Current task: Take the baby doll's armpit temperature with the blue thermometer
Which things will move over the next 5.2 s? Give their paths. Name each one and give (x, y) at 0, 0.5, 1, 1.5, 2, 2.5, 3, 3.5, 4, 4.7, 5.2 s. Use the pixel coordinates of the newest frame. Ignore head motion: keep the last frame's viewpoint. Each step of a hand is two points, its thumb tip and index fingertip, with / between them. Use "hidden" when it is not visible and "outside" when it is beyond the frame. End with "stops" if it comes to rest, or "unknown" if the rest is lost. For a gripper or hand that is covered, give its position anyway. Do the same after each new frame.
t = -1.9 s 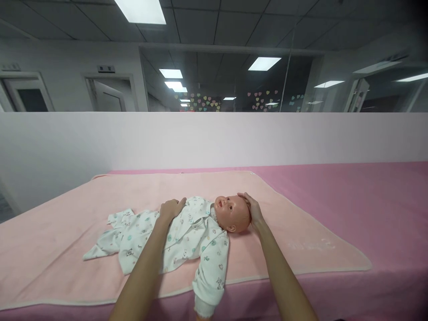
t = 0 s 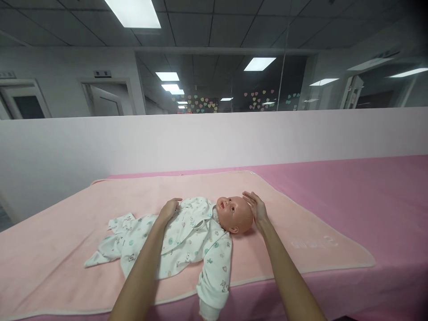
right hand: (250, 193)/(244, 194) (242, 195)/(237, 201) (247, 194)/(245, 196) (243, 195)/(236, 200) (244, 197)/(239, 201) (244, 198)/(238, 199) (263, 194)/(262, 190) (243, 196)/(238, 201) (265, 196)/(257, 194) (245, 196)/(240, 196) (243, 197)/(237, 199)

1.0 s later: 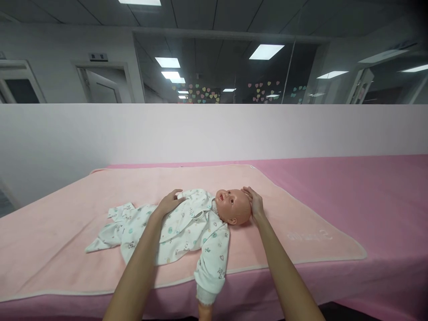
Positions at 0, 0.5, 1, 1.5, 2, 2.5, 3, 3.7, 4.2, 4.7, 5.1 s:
right hand: (246, 188)/(243, 190) (242, 188)/(234, 193) (243, 190)/(238, 194) (242, 191)/(236, 192) (261, 188)/(261, 184) (242, 190)/(236, 193) (263, 190)/(256, 187) (244, 189)/(238, 189) (242, 190)/(236, 192) (242, 190)/(234, 193) (245, 188)/(238, 188)

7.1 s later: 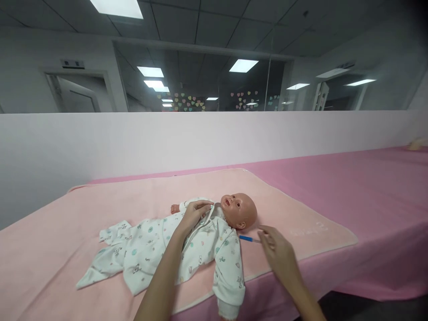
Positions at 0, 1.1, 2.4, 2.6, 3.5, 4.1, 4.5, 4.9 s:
left hand: (211, 206)/(214, 205) (215, 211)/(216, 210) (214, 215)/(214, 211) (214, 215)/(214, 208) (209, 233)/(211, 213) (204, 228)/(204, 226) (202, 233)/(205, 229) (199, 232)/(203, 229)
right hand: (258, 233)/(254, 230) (218, 216)/(216, 210) (216, 217)/(214, 214) (215, 217)/(213, 215) (219, 216)/(218, 212) (212, 225)/(205, 221) (210, 228)/(206, 229) (208, 226)/(206, 228)

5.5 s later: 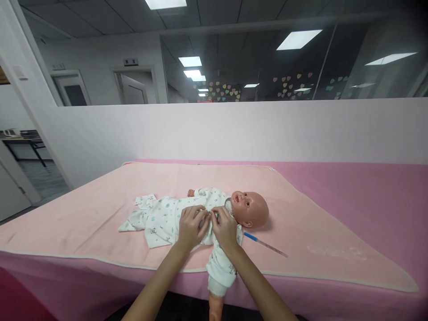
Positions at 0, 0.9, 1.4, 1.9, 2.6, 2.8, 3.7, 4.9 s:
left hand: (206, 218)/(208, 215) (189, 220)/(191, 216) (187, 221)/(194, 222) (177, 221)/(181, 225) (192, 224)/(194, 221) (190, 224)/(193, 222) (182, 221)/(185, 219) (188, 222)/(187, 216)
right hand: (214, 212)/(211, 214) (199, 222)/(198, 220) (196, 224)/(191, 224) (196, 223)/(193, 224) (196, 221)/(192, 221) (196, 221)/(193, 222) (200, 218)/(197, 219) (208, 212)/(205, 211)

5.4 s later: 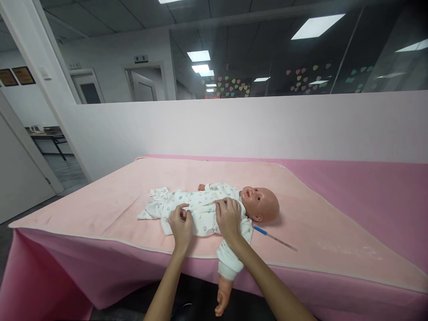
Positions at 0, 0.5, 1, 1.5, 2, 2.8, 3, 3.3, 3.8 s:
blue-capped glass thermometer: (276, 238) (276, 238) (281, 232) (268, 225) (261, 228) (396, 131) (283, 186) (293, 166) (257, 200)
left hand: (187, 213)/(190, 208) (189, 214)/(196, 211) (189, 212)/(196, 211) (190, 213)/(196, 211) (190, 213)/(196, 212) (190, 214)/(196, 213) (190, 213)/(196, 213) (190, 213)/(196, 213) (206, 214)/(211, 209)
right hand: (219, 204)/(216, 204) (256, 217)/(252, 212) (287, 230)/(284, 234) (265, 217)/(267, 230) (250, 214)/(260, 229) (294, 157)/(293, 161) (300, 176)/(297, 173) (301, 171)/(291, 169) (287, 173)/(271, 183)

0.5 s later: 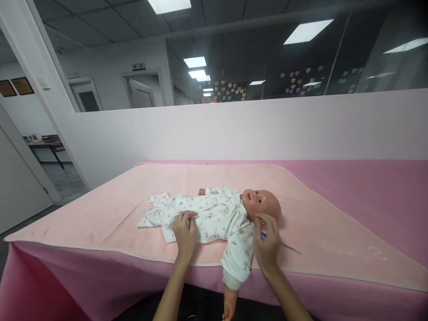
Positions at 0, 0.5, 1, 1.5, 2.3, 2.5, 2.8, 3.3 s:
blue-capped glass thermometer: (281, 243) (284, 236) (271, 229) (264, 233) (391, 135) (284, 191) (293, 170) (259, 206)
left hand: (190, 220)/(197, 217) (190, 218)/(197, 217) (191, 219)/(197, 217) (191, 219)/(197, 217) (191, 220)/(197, 219) (191, 219)/(197, 219) (191, 219)/(197, 219) (207, 220)/(212, 214)
right hand: (258, 221)/(254, 216) (290, 233)/(287, 237) (267, 221)/(270, 234) (252, 218)/(263, 233) (293, 160)/(293, 165) (300, 179)/(297, 177) (301, 174)/(291, 173) (287, 177)/(272, 187)

